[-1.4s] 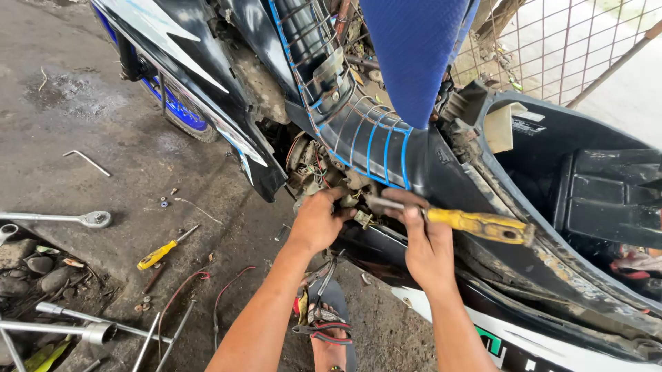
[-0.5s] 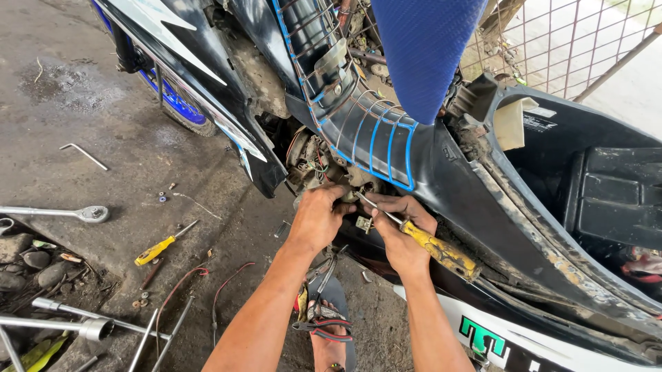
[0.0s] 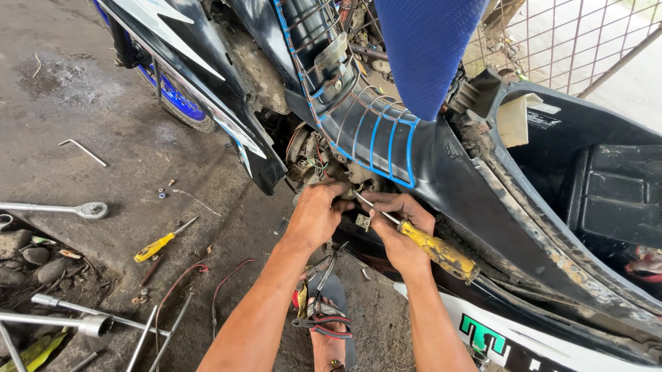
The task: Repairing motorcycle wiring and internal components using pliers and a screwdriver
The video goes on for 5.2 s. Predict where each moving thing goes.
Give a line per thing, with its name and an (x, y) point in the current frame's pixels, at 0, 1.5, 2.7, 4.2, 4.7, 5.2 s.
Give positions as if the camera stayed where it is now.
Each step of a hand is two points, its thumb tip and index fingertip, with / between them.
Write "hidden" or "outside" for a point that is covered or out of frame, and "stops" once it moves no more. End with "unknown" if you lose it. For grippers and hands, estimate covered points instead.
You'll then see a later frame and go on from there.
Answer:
large worn yellow-handled screwdriver: (424, 241) (421, 245) (419, 247) (409, 245) (413, 244) (413, 241)
right hand: (371, 207)/(377, 209) (377, 208)/(379, 212) (375, 209)/(379, 213) (367, 200)/(370, 202) (375, 201)/(364, 201) (371, 199)/(361, 199)

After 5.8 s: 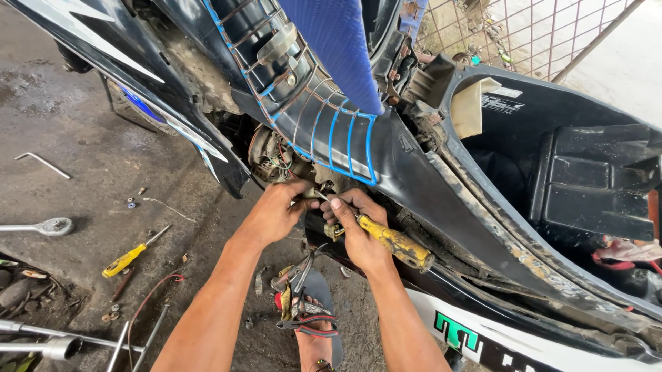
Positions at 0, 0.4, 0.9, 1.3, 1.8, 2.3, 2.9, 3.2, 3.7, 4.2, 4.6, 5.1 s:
large worn yellow-handled screwdriver: (382, 235) (376, 240) (288, 315) hidden hidden hidden hidden hidden hidden hidden hidden hidden
smaller bright yellow screwdriver: (129, 257) (129, 257) (129, 257) (129, 257) (129, 257) (142, 258) (266, 305) (422, 243) (384, 201) stops
dirty plastic wiring connector socket: (310, 193) (309, 192) (323, 189) (321, 192) (324, 201) (327, 194) (323, 186) stops
left hand: (318, 203)/(316, 197) (312, 201)/(314, 197) (319, 198)/(319, 192) (319, 200)/(321, 195) (321, 214)/(323, 208) (323, 202)/(328, 195) (315, 203)/(318, 193) (325, 190)/(325, 189) (325, 194)/(327, 182) (324, 193)/(325, 182) (324, 194)/(323, 179) (324, 192)/(323, 184)
right hand: (336, 198)/(328, 201) (331, 199)/(325, 205) (270, 343)/(290, 338) (211, 307)/(204, 301) (168, 275)/(132, 248) (162, 264)/(137, 250) (248, 302)/(245, 289) (387, 225)/(372, 230) (351, 176)/(344, 200) stops

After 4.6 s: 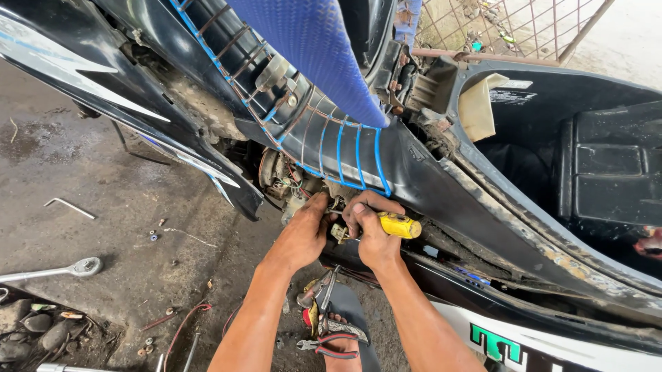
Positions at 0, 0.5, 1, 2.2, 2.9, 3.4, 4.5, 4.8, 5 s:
smaller bright yellow screwdriver: (394, 223) (394, 223) (381, 214) (363, 251) (425, 255) (407, 258) (424, 242) (426, 247) (416, 250)
dirty plastic wiring connector socket: (332, 205) (332, 205) hidden (334, 204) (341, 201) (341, 200) (346, 197) stops
off-white plastic wiring connector plug: (339, 231) (339, 231) (339, 231) (355, 231) (356, 225) (356, 222) stops
left hand: (334, 215)/(332, 199) (334, 214)/(332, 206) (325, 220)/(330, 208) (331, 190)/(328, 192) (339, 187)/(339, 197) (340, 187)/(341, 198) (341, 182)/(345, 192) stops
right hand: (357, 201)/(354, 226) (355, 198)/(355, 226) (346, 192)/(349, 217) (372, 254)/(363, 226) (379, 238)/(373, 246) (369, 239)/(362, 245) (379, 222)/(375, 235) (383, 224)/(375, 236) (375, 228)/(367, 238)

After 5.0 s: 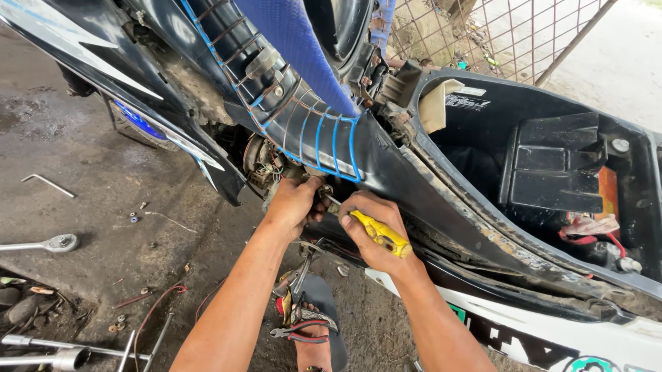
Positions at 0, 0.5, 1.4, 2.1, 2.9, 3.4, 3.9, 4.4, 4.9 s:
smaller bright yellow screwdriver: (379, 231) (376, 227) (352, 208) (364, 204) (342, 193) (329, 273) (352, 206) (352, 188) (353, 202)
right hand: (345, 212)/(338, 221) (346, 206)/(336, 217) (353, 226)/(349, 213) (351, 207)/(343, 194) (332, 201)/(336, 207) (312, 293)/(356, 288) (332, 209)/(346, 213) (344, 194)/(341, 208) (335, 198)/(333, 194)

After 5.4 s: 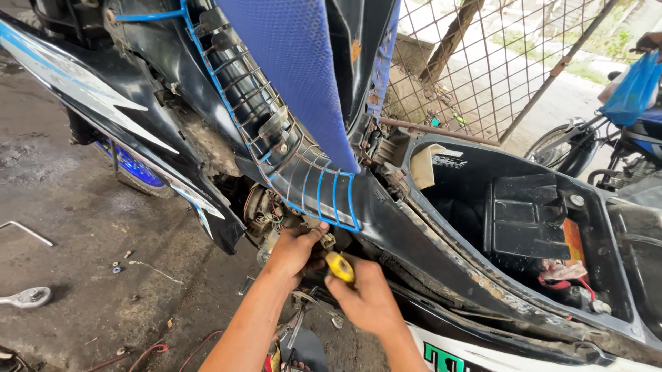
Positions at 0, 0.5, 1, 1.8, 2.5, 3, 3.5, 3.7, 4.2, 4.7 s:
smaller bright yellow screwdriver: (339, 268) (343, 259) (355, 255) (387, 275) (349, 282) (368, 290) (383, 274) (348, 268) (353, 256) (351, 261)
off-white plastic wiring connector plug: (329, 257) (330, 256) (331, 252) (335, 250) stops
right hand: (329, 275)/(338, 284) (329, 270)/(339, 256) (344, 260)/(345, 246) (375, 259)/(360, 263) (337, 265)/(338, 258) (359, 277)/(347, 276) (354, 272)/(352, 279) (340, 270)/(349, 240) (334, 258)/(351, 248) (332, 259)/(344, 239)

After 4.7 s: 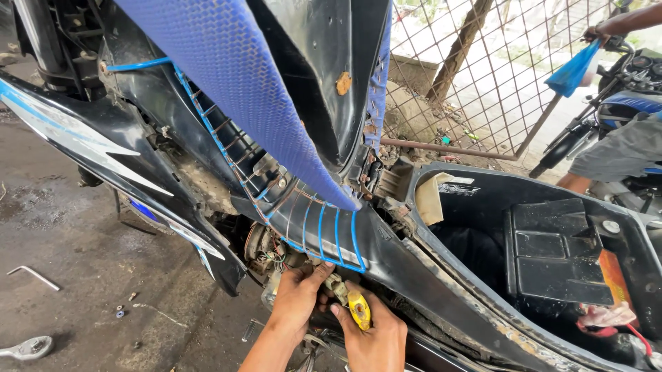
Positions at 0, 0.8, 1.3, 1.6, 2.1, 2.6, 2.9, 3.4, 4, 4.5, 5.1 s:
smaller bright yellow screwdriver: (358, 308) (349, 293) (360, 292) (356, 294) (355, 289) (354, 292) (351, 292) (353, 290) (351, 291) (350, 291) (361, 291)
off-white plastic wiring connector plug: (341, 292) (341, 290) (342, 289) (339, 292) (341, 289) hidden hidden hidden hidden hidden (332, 280)
left hand: (332, 262)/(329, 280) (331, 265)/(334, 275) (332, 263)/(332, 278) (333, 263)/(331, 281) (333, 265)/(322, 289) (333, 268)/(322, 291) (333, 268)/(323, 292) (329, 266)/(325, 284) (325, 271)/(318, 292) (329, 269)/(325, 288) (311, 256)/(324, 277)
right hand: (336, 306)/(349, 282) (337, 306)/(349, 306) (338, 304)/(358, 301) (340, 303)/(351, 304) (341, 300)/(351, 291) (338, 303)/(349, 294) (338, 305)/(348, 304) (335, 303)/(352, 298) (337, 303)/(349, 286) (334, 305)/(348, 288) (347, 295)/(356, 300)

